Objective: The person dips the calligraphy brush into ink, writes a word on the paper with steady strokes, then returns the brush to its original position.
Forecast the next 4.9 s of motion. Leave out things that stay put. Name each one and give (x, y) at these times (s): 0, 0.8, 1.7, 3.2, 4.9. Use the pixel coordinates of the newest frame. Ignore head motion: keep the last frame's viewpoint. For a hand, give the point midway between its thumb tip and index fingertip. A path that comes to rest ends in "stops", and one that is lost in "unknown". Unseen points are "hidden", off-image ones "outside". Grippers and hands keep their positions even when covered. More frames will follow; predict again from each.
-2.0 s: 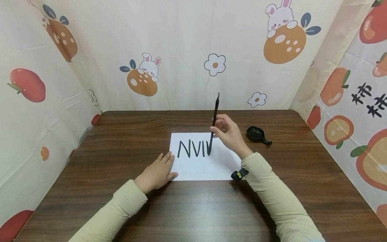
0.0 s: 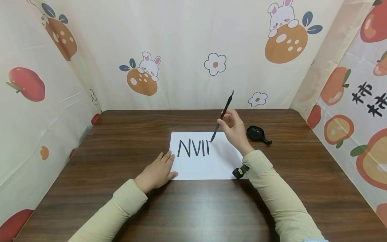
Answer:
black calligraphy brush: (223, 116) (220, 119) (213, 125) (232, 113) (230, 117)
right hand: (220, 118) (218, 121) (211, 127) (229, 113) (227, 118)

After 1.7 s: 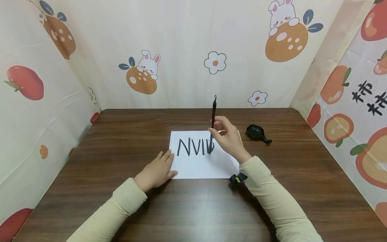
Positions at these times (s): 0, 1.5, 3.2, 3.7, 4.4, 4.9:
black calligraphy brush: (213, 124) (231, 112) (230, 116) (229, 119) (228, 122) (231, 119)
right hand: (211, 126) (229, 112) (227, 117) (227, 120) (226, 124) (229, 119)

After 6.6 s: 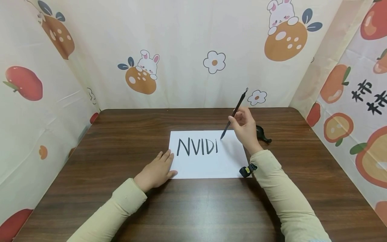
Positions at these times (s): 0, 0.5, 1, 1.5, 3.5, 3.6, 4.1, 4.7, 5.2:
black calligraphy brush: (234, 113) (233, 115) (232, 118) (231, 121) (237, 115) (237, 115) (238, 118) (240, 120) (241, 116)
right hand: (232, 114) (231, 116) (230, 118) (228, 122) (234, 116) (235, 117) (236, 119) (237, 123) (239, 117)

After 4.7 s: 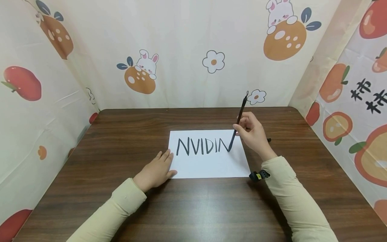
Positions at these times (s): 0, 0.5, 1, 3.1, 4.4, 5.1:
black calligraphy brush: (239, 120) (240, 116) (240, 114) (248, 110) (273, 99) (279, 109)
right hand: (237, 122) (238, 117) (238, 115) (248, 109) (273, 95) (279, 104)

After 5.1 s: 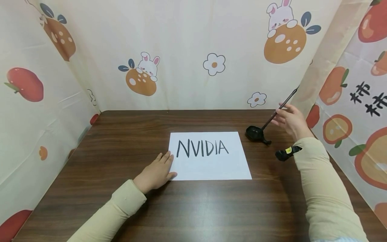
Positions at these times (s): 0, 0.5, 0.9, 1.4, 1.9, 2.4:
black calligraphy brush: (279, 111) (277, 119) (275, 126) (273, 132) (272, 133) hidden
right hand: (279, 106) (282, 114) (281, 121) (280, 127) (280, 127) unknown

